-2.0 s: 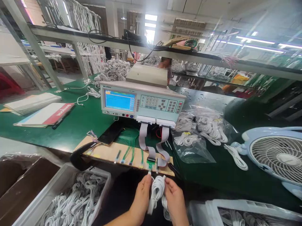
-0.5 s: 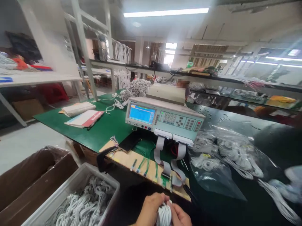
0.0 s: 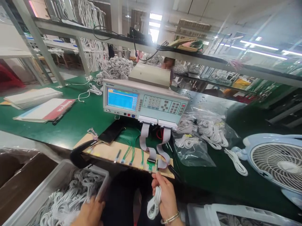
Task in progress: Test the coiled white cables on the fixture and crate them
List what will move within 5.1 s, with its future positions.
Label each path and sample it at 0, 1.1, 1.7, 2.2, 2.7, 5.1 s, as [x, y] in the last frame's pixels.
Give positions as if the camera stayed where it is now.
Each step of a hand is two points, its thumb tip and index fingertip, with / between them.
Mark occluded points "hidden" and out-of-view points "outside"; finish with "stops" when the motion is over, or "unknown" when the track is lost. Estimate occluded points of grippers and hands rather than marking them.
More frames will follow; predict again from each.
coiled white cable: [154, 203] [146, 204] [151, 209] [158, 200] [156, 195] hidden
left hand: [100, 224]/[107, 206] [153, 202]/[149, 185] [154, 194]/[152, 192] [152, 186]/[151, 189] [151, 178]/[147, 183] unknown
right hand: [157, 172]/[152, 176] [154, 194]/[154, 188] [155, 190]/[153, 187] [159, 182]/[156, 181] [157, 181]/[155, 179] outside

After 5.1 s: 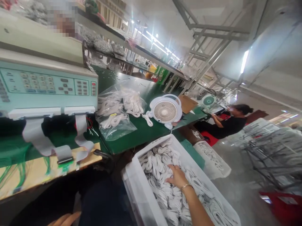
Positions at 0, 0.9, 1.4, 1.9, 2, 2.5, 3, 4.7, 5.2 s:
coiled white cable: hidden [95, 193] [60, 208] [65, 209] [65, 208] [72, 200] [80, 186] hidden hidden
coiled white cable: hidden hidden [99, 183] [94, 184] [93, 184] [88, 186] hidden hidden hidden

